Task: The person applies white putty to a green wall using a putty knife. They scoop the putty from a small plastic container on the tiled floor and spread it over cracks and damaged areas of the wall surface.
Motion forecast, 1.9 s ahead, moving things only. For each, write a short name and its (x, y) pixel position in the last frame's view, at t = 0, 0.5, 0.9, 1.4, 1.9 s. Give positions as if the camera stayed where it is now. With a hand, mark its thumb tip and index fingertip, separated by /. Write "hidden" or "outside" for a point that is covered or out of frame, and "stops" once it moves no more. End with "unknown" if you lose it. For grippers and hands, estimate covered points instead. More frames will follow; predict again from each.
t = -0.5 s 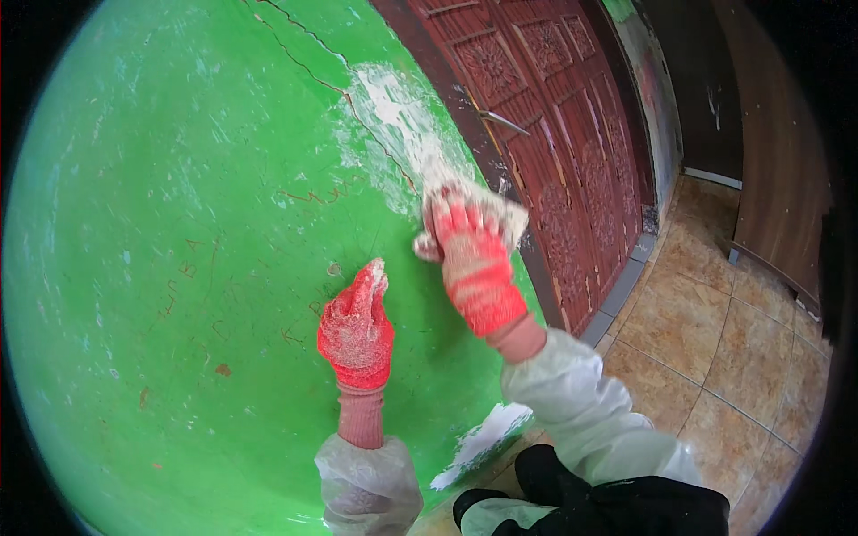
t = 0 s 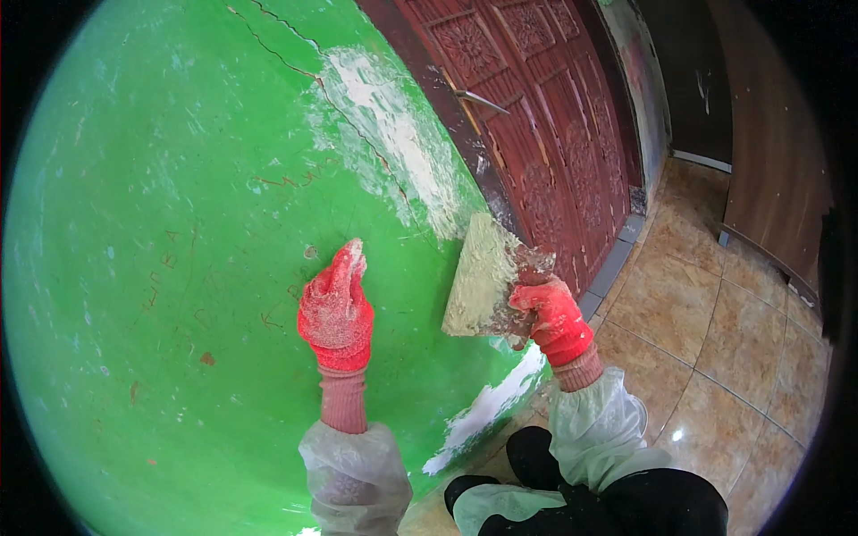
wide putty knife: (496, 279) (498, 278) (501, 292) (522, 254) (406, 163)
left hand: (354, 270)/(356, 248) (357, 268)/(356, 249) (357, 280)/(354, 261) (366, 315)/(363, 294) (303, 294)/(290, 275)
right hand: (520, 297)/(517, 296) (520, 300)/(518, 294) (540, 315)/(528, 277) (523, 297)/(526, 252) (393, 211)/(385, 166)

